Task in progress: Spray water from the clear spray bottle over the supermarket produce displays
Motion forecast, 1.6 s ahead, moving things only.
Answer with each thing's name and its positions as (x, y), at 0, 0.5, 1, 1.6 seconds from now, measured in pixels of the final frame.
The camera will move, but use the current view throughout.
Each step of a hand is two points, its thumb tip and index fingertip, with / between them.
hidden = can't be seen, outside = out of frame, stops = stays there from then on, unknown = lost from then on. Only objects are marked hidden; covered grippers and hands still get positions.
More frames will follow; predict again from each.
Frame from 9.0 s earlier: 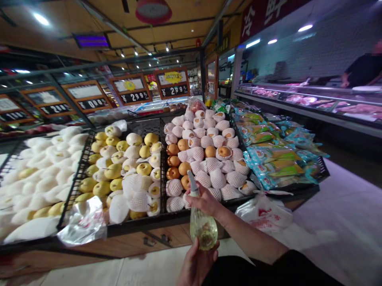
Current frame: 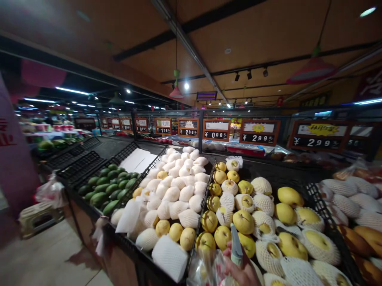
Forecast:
clear spray bottle: (235, 266) outside outside outside
right hand: (227, 254)/(226, 250) (254, 265)/(260, 260) outside/(293, 282) unknown

